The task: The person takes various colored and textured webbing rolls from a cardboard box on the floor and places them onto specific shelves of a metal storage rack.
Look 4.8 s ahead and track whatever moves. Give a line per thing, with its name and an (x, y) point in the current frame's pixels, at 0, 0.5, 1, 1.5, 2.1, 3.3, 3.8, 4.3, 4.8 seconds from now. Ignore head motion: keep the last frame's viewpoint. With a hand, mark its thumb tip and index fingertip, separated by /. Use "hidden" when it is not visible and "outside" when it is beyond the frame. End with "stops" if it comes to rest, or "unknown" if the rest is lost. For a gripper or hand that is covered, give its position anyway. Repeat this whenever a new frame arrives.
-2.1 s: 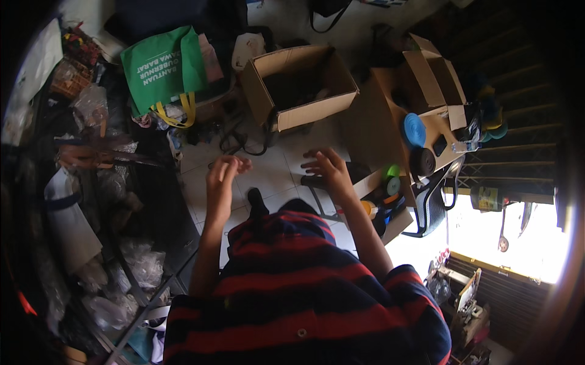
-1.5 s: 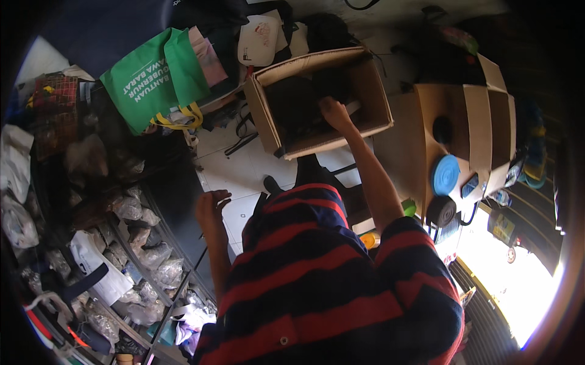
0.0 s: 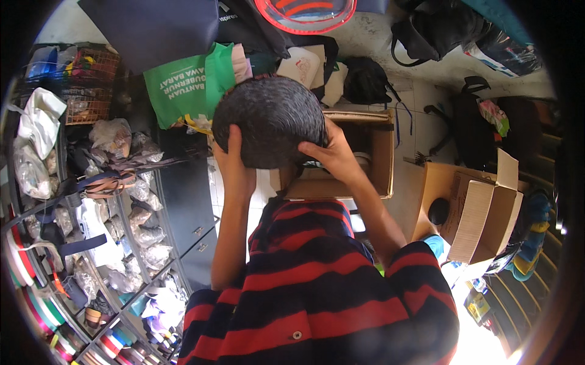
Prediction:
black textured webbing roll with floral edge: (270, 121) (277, 155) (300, 154) (307, 215) (311, 257) (406, 226) (403, 215) (419, 186) (436, 175)
left hand: (236, 126)/(233, 112) (278, 146)/(277, 124) (284, 121)/(282, 106) (306, 187)/(334, 157) (330, 229)/(337, 225) (389, 202)/(386, 192) (378, 188)/(379, 182) (380, 185)/(375, 174) (306, 183)/(311, 178)
right hand: (299, 142)/(300, 116) (287, 164)/(301, 130) (326, 166)/(348, 151) (328, 237)/(343, 235) (328, 276)/(343, 276) (418, 246)/(423, 232) (420, 230)/(423, 216) (425, 196)/(430, 193) (427, 188)/(436, 198)

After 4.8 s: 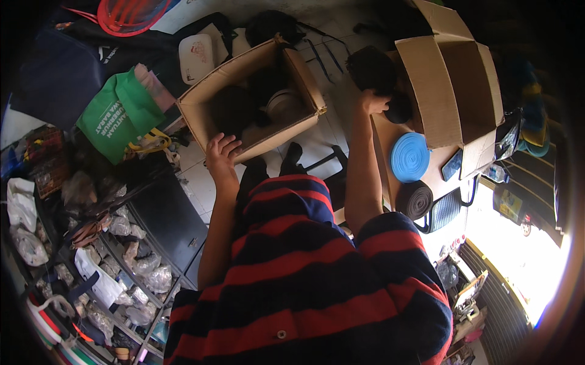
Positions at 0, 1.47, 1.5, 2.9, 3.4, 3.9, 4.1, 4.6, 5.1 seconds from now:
large smooth black webbing roll: (233, 109) (223, 112) (222, 112) (123, 339) outside outside outside outside outside
left hand: (215, 140)/(222, 134) (195, 160)/(204, 154) (194, 160)/(203, 154) (143, 359)/(138, 349) outside outside outside outside outside
right hand: (373, 91)/(391, 97) (242, 112)/(249, 96) (242, 114)/(248, 99) (114, 317)/(99, 297) outside/(141, 364) outside outside outside outside

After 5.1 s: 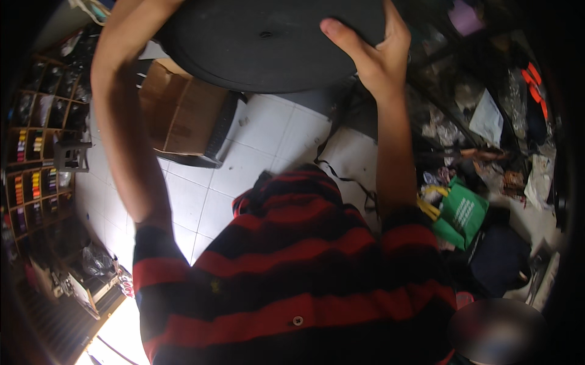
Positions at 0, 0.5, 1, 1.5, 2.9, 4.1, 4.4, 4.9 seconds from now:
large smooth black webbing roll: (270, 32) (370, 51) (426, 70) (440, 90) (392, 141) (431, 102) (433, 91) (443, 95)
left hand: outside (334, 11)/(332, 1) (384, 26)/(383, 31) (435, 47)/(424, 43) (405, 96)/(401, 103) (425, 47)/(430, 45) (456, 76)/(453, 63) (427, 44)/(431, 37)
right hand: (337, 11)/outside (395, 64)/(411, 55) (447, 85)/(450, 83) (446, 119)/(446, 115) (412, 157)/(421, 161) (432, 138)/(449, 143) (444, 129)/(454, 134) (458, 124)/(474, 139)

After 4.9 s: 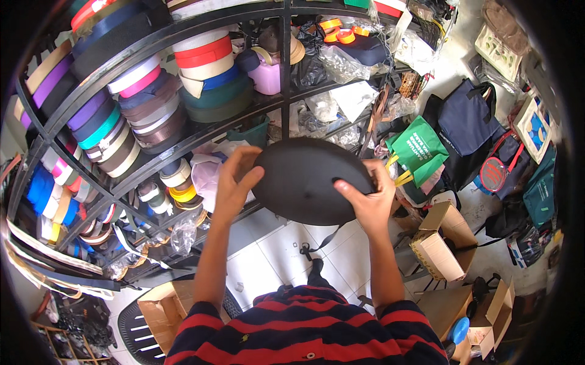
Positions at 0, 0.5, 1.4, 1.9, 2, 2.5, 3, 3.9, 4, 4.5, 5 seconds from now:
large smooth black webbing roll: (310, 182) (280, 185) (289, 203) (347, 165) (359, 166) (400, 183) (409, 169) (398, 187) (392, 195) (382, 176) (329, 143)
left hand: (269, 171)/(266, 154) (275, 176)/(269, 151) (270, 176)/(268, 170) (297, 163)/(301, 153) (310, 175)/(310, 161) (414, 175)/(416, 147) (384, 145)/(379, 140) (397, 162)/(388, 148) (408, 175)/(401, 155) (343, 150)/(343, 152) (287, 126)/(286, 125)
right hand: (335, 181)/(352, 169) (354, 172)/(360, 177) (336, 200)/(337, 184) (362, 202)/(365, 190) (375, 193)/(381, 180) (403, 191)/(409, 169) (423, 178)/(422, 170) (406, 196)/(407, 177) (397, 203)/(399, 183) (395, 184)/(399, 164) (348, 164)/(353, 143)

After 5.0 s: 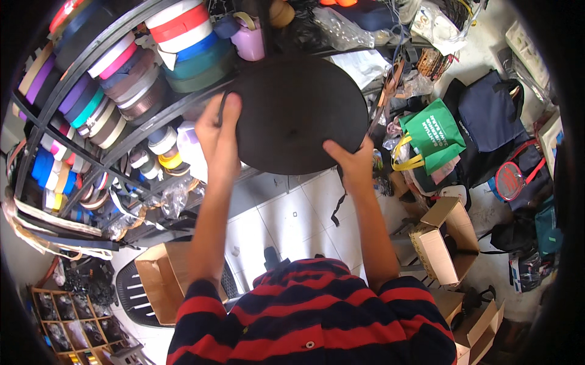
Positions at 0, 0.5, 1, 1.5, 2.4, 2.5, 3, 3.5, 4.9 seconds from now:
large smooth black webbing roll: (298, 117) (230, 127) (210, 129) (160, 135) (48, 207) (37, 208) hidden hidden hidden
left hand: (241, 98)/(246, 96) (206, 103)/(211, 103) (175, 125)/(186, 109) (138, 170)/(147, 159) (51, 228)/(49, 218) (40, 222)/(38, 216) unknown
right hand: (322, 143)/(335, 119) (270, 126)/(282, 111) (245, 127)/(264, 107) (196, 125)/(219, 97) (72, 174)/(73, 141) (53, 169)/(55, 140) unknown

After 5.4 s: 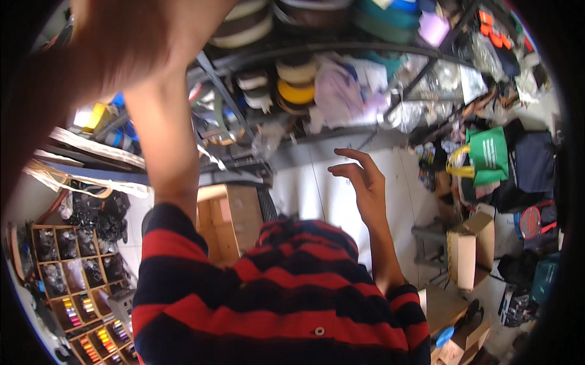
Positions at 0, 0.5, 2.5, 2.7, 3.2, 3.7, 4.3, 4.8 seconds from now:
navy blue webbing roll: hidden hidden (454, 235) (463, 241) (500, 241) (503, 239) (504, 234) (516, 216)
right hand: (349, 166)/(342, 154) (443, 248)/(441, 241) (456, 241)/(452, 245) (465, 247)/(462, 247) (495, 252)/(497, 245) (502, 249)/(503, 244) (505, 245)/(507, 240) (516, 227)/(517, 218)

